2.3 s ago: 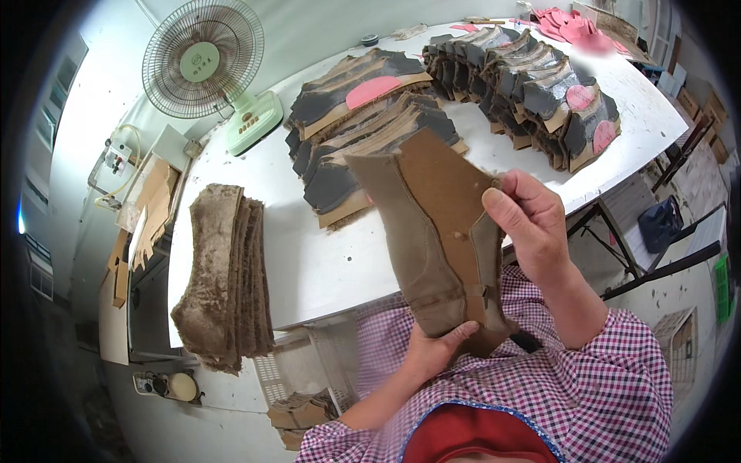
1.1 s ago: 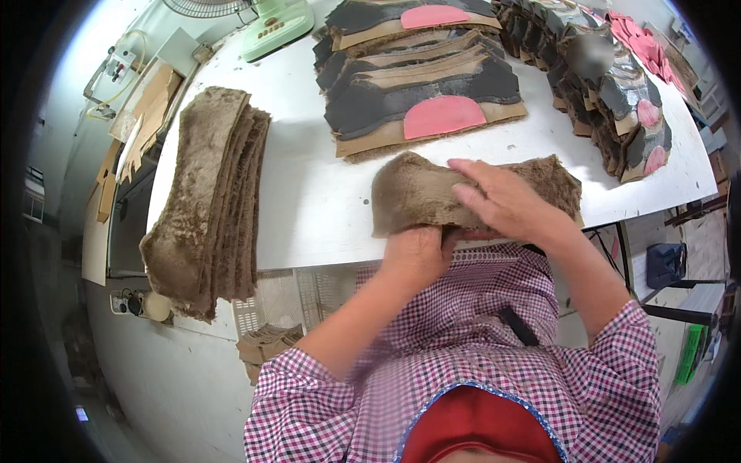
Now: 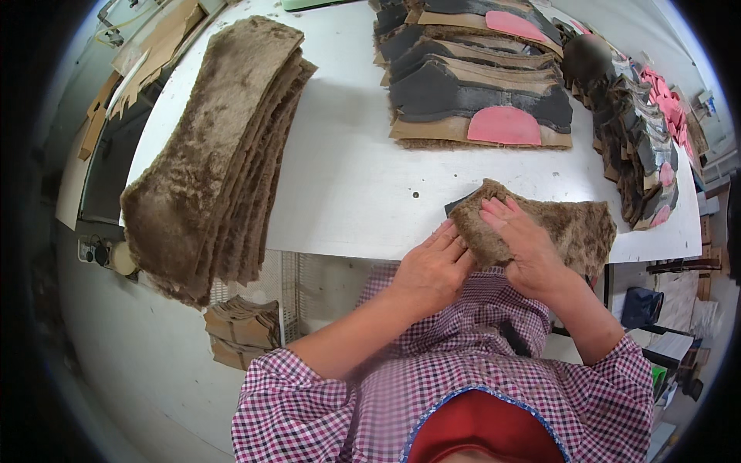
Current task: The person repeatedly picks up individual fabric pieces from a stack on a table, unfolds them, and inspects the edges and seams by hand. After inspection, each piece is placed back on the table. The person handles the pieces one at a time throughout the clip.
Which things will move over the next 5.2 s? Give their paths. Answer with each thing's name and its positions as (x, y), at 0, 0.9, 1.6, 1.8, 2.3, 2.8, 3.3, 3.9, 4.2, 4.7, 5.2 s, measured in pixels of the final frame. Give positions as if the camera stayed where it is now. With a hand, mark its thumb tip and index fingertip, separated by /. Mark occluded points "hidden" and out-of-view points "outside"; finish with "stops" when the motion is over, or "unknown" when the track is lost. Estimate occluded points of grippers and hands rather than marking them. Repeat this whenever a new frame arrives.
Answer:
brown fur-lined fabric piece: (535, 231) (548, 231) (548, 233) (551, 232) (544, 236) (547, 235) (547, 233) (527, 237) (545, 245) (206, 100) (211, 128)
left hand: (466, 266)/(478, 243) (495, 196)/(502, 189) (500, 226)/(510, 207) (514, 241)/(519, 207) (508, 266)/(531, 235) (577, 243)/(587, 227) (573, 237)/(583, 211) (462, 211)/(449, 164) (549, 228)/(538, 206) (191, 77)/(179, 97) (266, 148)/(217, 89)
right hand: (513, 252)/(487, 212) (535, 266)/(533, 237) (585, 226)/(593, 223) (593, 220)/(590, 226) (591, 224)/(594, 225) (592, 217)/(594, 218) (587, 219)/(585, 200) (568, 221)/(586, 192) (600, 213)/(597, 191) (601, 212)/(590, 193) (592, 215)/(587, 198)

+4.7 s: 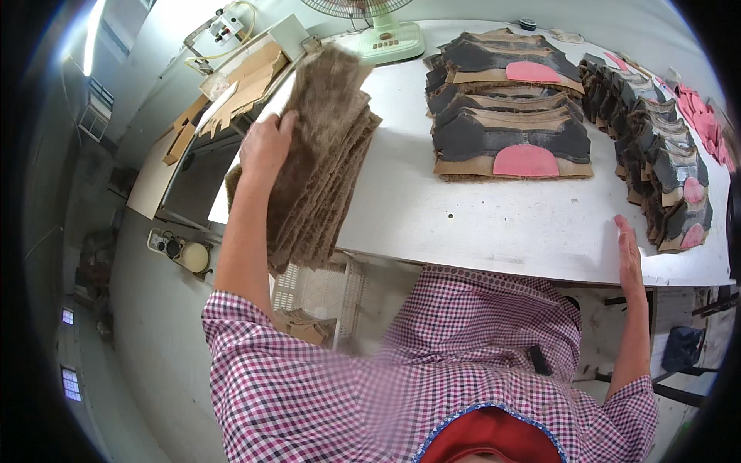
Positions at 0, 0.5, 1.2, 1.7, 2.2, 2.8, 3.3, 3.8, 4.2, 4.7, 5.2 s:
brown fur-lined fabric piece: (307, 133) (309, 153) (229, 159) (214, 151) (211, 153) stops
stack of brown fur pieces: (318, 185) (318, 185) (239, 165) (224, 160) stops
large stack of black, tan and pink pieces: (509, 137) (509, 137) (509, 137) (509, 137) (509, 137) (516, 143) (522, 203) (525, 194) stops
small bundle of black, tan and pink pieces: (512, 63) (512, 63) (512, 63) (512, 63) (512, 63) (521, 67) (535, 120) (542, 116) (544, 115) (586, 106) (553, 101)
left hand: (297, 115)/(284, 127) (348, 172)/(315, 127) (268, 193)/(252, 150) (245, 188)/(229, 150) (250, 156)/(228, 127) (452, 72)/(458, 85) (453, 120)/(455, 119) (488, 94)/(457, 84) (499, 86)/(483, 76) (547, 141)/(551, 134) (502, 55)/(494, 51)
right hand: (625, 233)/(618, 218) (619, 238)/(617, 224) (627, 242)/(624, 228) (627, 255)/(627, 237) (623, 225)/(624, 213) (575, 99)/(574, 108) (594, 161)/(591, 159) (582, 222)/(591, 197) (524, 257)/(534, 223) (515, 261)/(532, 217) (510, 251)/(525, 209)

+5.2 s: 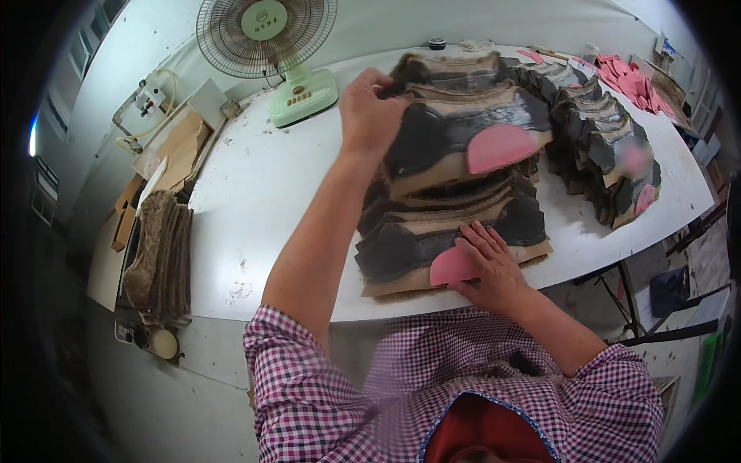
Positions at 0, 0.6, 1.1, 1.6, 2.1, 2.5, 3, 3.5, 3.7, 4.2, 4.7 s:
small bundle of black, tan and pink pieces: (465, 130) (457, 132) (470, 108) (513, 105) (462, 219) (455, 223) (448, 233) stops
gray-backed tan fabric piece: hidden hidden hidden hidden hidden (456, 235) (470, 270) (542, 291) (526, 259) (475, 252) (482, 293)
left hand: (405, 94)/(396, 92) (415, 121)/(392, 121) (453, 77)/(432, 69) (316, 64)/(338, 58) (387, 215)/(384, 209) (387, 233)/(363, 201) (478, 327)/(480, 320) (458, 257)/(460, 238) (479, 266)/(483, 243) (494, 297)/(498, 271) (469, 334)/(490, 305)
right hand: (457, 285)/(461, 241) (427, 263)/(430, 221) (379, 223)/(395, 192) (418, 283)/(406, 256) (490, 276)/(487, 257) (494, 272)/(493, 256) (471, 247)/(477, 242) (564, 288)/(551, 269) (558, 300)/(540, 278) (514, 309)/(517, 266) (518, 280)/(506, 278)

